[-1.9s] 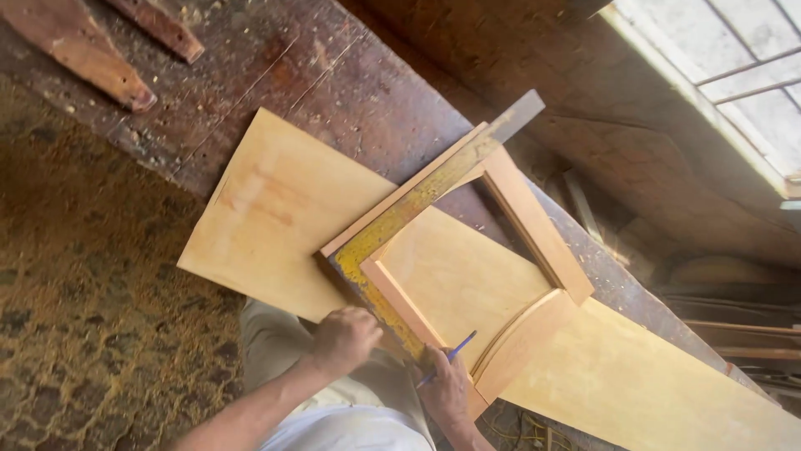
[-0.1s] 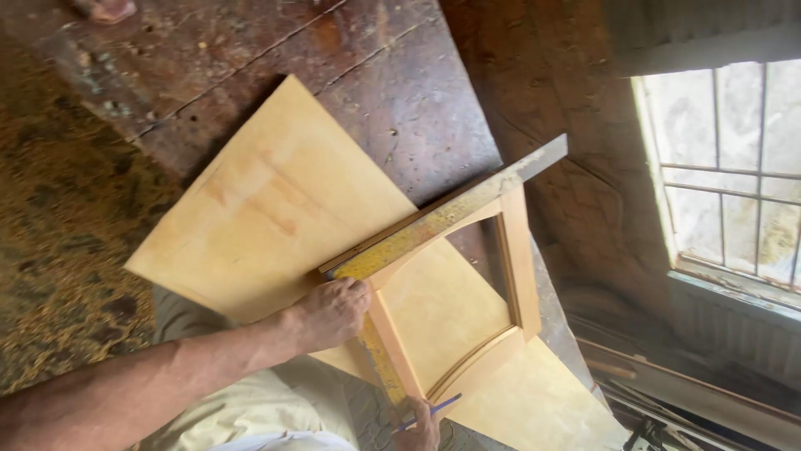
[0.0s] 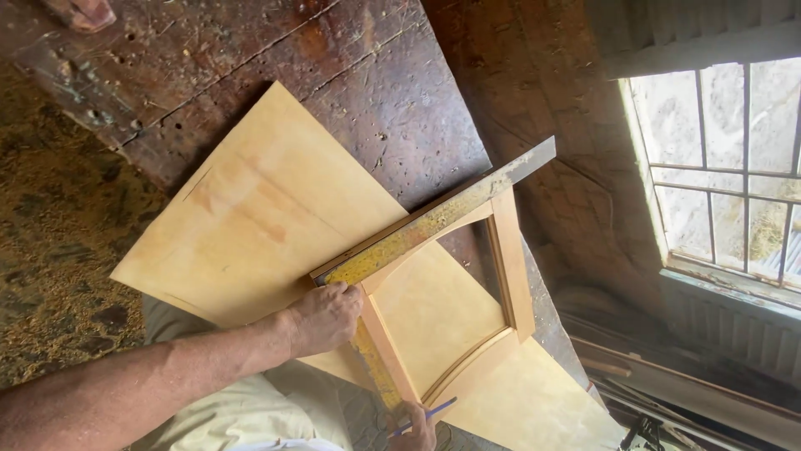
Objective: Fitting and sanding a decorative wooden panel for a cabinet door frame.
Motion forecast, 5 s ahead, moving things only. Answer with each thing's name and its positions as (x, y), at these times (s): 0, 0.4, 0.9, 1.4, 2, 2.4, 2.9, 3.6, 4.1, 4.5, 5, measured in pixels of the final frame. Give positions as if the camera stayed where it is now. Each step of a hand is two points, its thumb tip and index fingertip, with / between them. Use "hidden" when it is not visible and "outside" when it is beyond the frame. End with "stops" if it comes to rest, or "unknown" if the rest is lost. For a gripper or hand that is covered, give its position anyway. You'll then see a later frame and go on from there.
yellow metal carpenter's square: (403, 238) (407, 231) (419, 228) (416, 218) (413, 216) (417, 194) (437, 222) (470, 242) (454, 220) (443, 198) (534, 279)
blue pencil: (428, 415) (430, 406) (441, 408) (440, 401) (440, 402) (451, 379) (450, 354) (472, 363) (466, 363) (446, 344) (539, 419)
left hand: (336, 325)/(332, 317) (337, 320)/(338, 305) (353, 319)/(349, 312) (349, 309)/(347, 299) (350, 310)/(346, 305) (355, 297)/(351, 294) (324, 353)/(325, 325) (312, 417)/(295, 404) (222, 436)/(195, 447) (214, 448)/outside (280, 438)/(263, 432)
right hand: (390, 437)/(409, 424) (392, 408)/(411, 396) (404, 408)/(418, 398) (402, 406)/(420, 393) (403, 404)/(421, 394) (412, 387)/(428, 378) (410, 383)/(443, 353) (435, 392)/(462, 364) (425, 377)/(452, 350) (419, 354)/(437, 326) (512, 408)/(524, 405)

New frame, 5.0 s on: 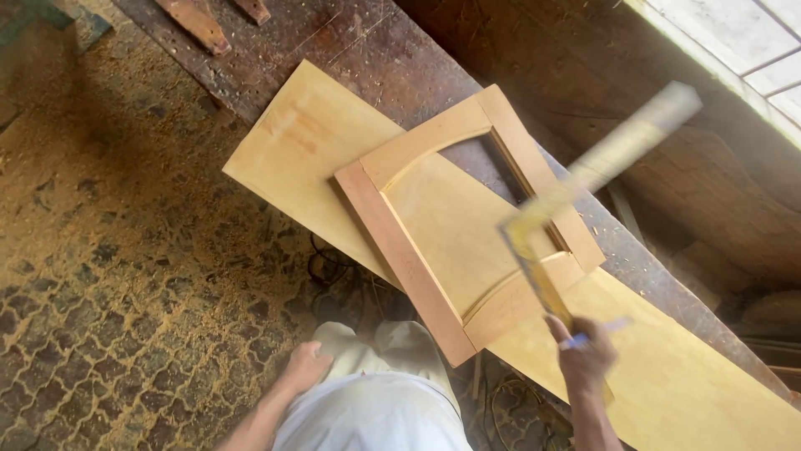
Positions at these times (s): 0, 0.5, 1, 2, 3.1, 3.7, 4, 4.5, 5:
wooden cabinet door frame: (468, 219) (468, 219) (468, 219) (446, 216) (475, 232) (496, 221) stops
yellow metal carpenter's square: (557, 200) (697, 309) (638, 313) (597, 310) stops
blue pencil: (593, 335) (658, 399) (618, 413) (577, 200) (570, 171) (436, 317) (341, 350) (339, 340) (342, 305)
left hand: (329, 357)/(318, 355) (359, 342)/(345, 326) (389, 326)/(372, 328) (440, 327)/(436, 330) (457, 318)/(455, 337) (438, 329)/(428, 311) (360, 328)/(374, 324) (352, 322)/(360, 315) (350, 304)/(358, 306)
right hand: (550, 319)/(572, 322) (635, 362)/(640, 385) (585, 384)/(604, 398) (544, 208)/(555, 192) (540, 195)/(553, 165) (438, 298)/(429, 289) (370, 323)/(366, 299) (368, 304)/(372, 314) (376, 285)/(377, 292)

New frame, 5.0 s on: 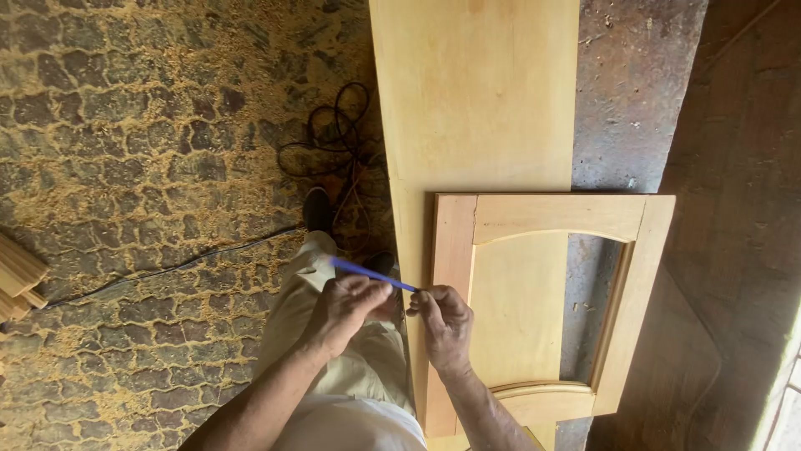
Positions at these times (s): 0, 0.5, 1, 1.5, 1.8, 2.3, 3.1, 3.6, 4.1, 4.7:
blue pencil: (373, 276) (363, 283) (353, 291) (338, 265) (319, 151) outside outside outside outside outside
left hand: (385, 288)/(387, 293) (371, 282)/(371, 277) (376, 293)/(384, 293) (371, 270)/(380, 270) (360, 145)/(374, 155) outside outside outside outside outside/(361, 1)
right hand: (424, 295)/(418, 299) (387, 314)/(395, 306) (400, 306)/(391, 312) (388, 271)/(389, 272) (427, 150)/(443, 129) (468, 106)/(515, 76) (467, 107)/(514, 76) (466, 105)/(514, 76) (465, 97)/(514, 70) (467, 81)/(514, 50)

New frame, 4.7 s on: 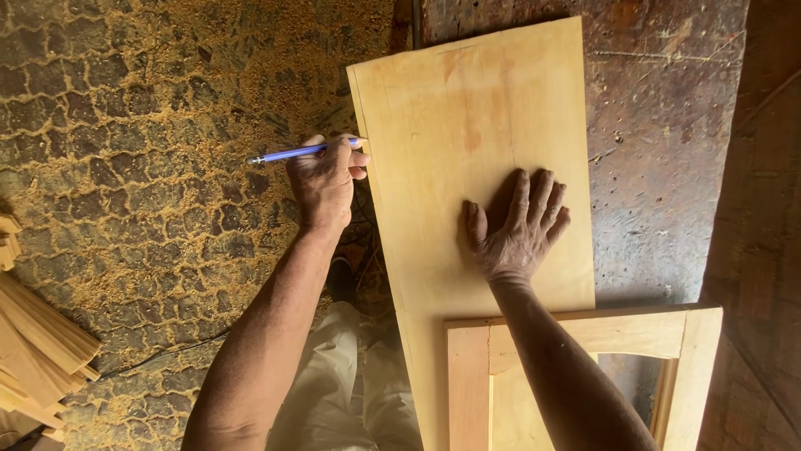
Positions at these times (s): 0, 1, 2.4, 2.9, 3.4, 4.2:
blue pencil: (307, 150) (337, 239) (357, 324) (356, 332) (357, 330) (364, 377)
left hand: (344, 138)/(353, 143) (371, 224)/(379, 225) (388, 308)/(396, 304) (386, 314)/(393, 315) (386, 311)/(395, 308) (395, 360)/(402, 352)
right hand: (475, 205)/(528, 171) (480, 192)/(532, 159) stops

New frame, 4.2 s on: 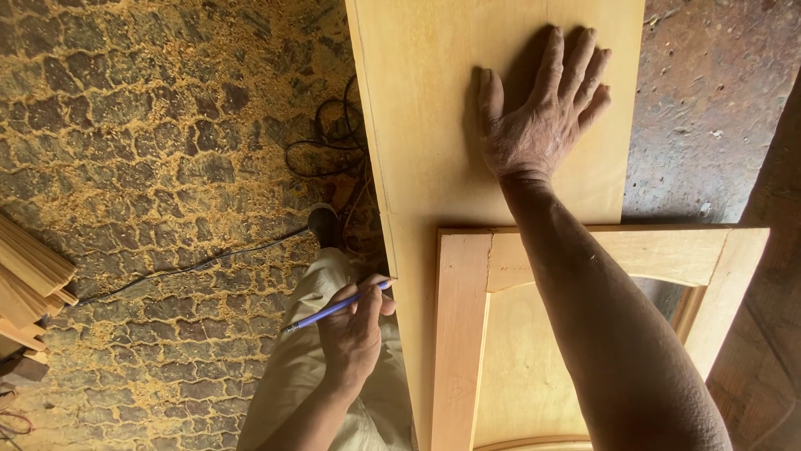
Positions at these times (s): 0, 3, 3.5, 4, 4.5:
wooden cabinet door frame: (583, 353) (547, 359) (624, 223) (619, 105) (663, 94)
blue pencil: (338, 306) (559, 288) (553, 108) (563, 395) (601, 345)
right hand: (488, 72)/(563, 26) (504, 212)/(518, 263) (473, 36)/(506, 84) (514, 312)/(538, 354) (552, 271)/(553, 311)

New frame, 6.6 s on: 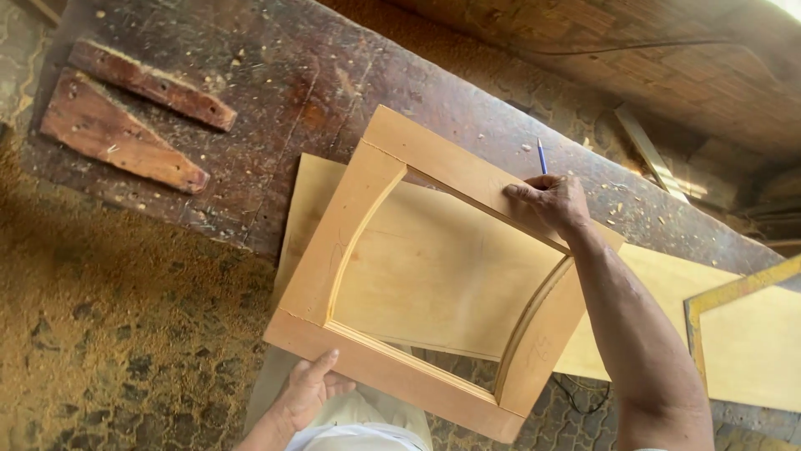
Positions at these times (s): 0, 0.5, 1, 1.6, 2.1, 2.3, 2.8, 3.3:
wooden cabinet door frame: (441, 278) (430, 265) (389, 232) (393, 249) (442, 267) (442, 275) (442, 278) (448, 278)
blue pencil: (542, 160) (511, 138) (478, 118) (540, 135) (563, 396) (513, 412) hidden hidden
left hand: (331, 351)/(344, 348) (331, 349)/(349, 347) (294, 335)/(308, 333) (280, 353)/(289, 349) (319, 276)/(301, 301) (330, 269)/(313, 299) (330, 274)/(306, 304) (333, 278)/(313, 307)
right hand: (508, 190)/(520, 190) (481, 172)/(498, 170) (448, 150)/(459, 148) (508, 162)/(513, 149) (535, 380)/(533, 388) (522, 384)/(510, 381) (508, 386)/(500, 382) (517, 387)/(511, 383)

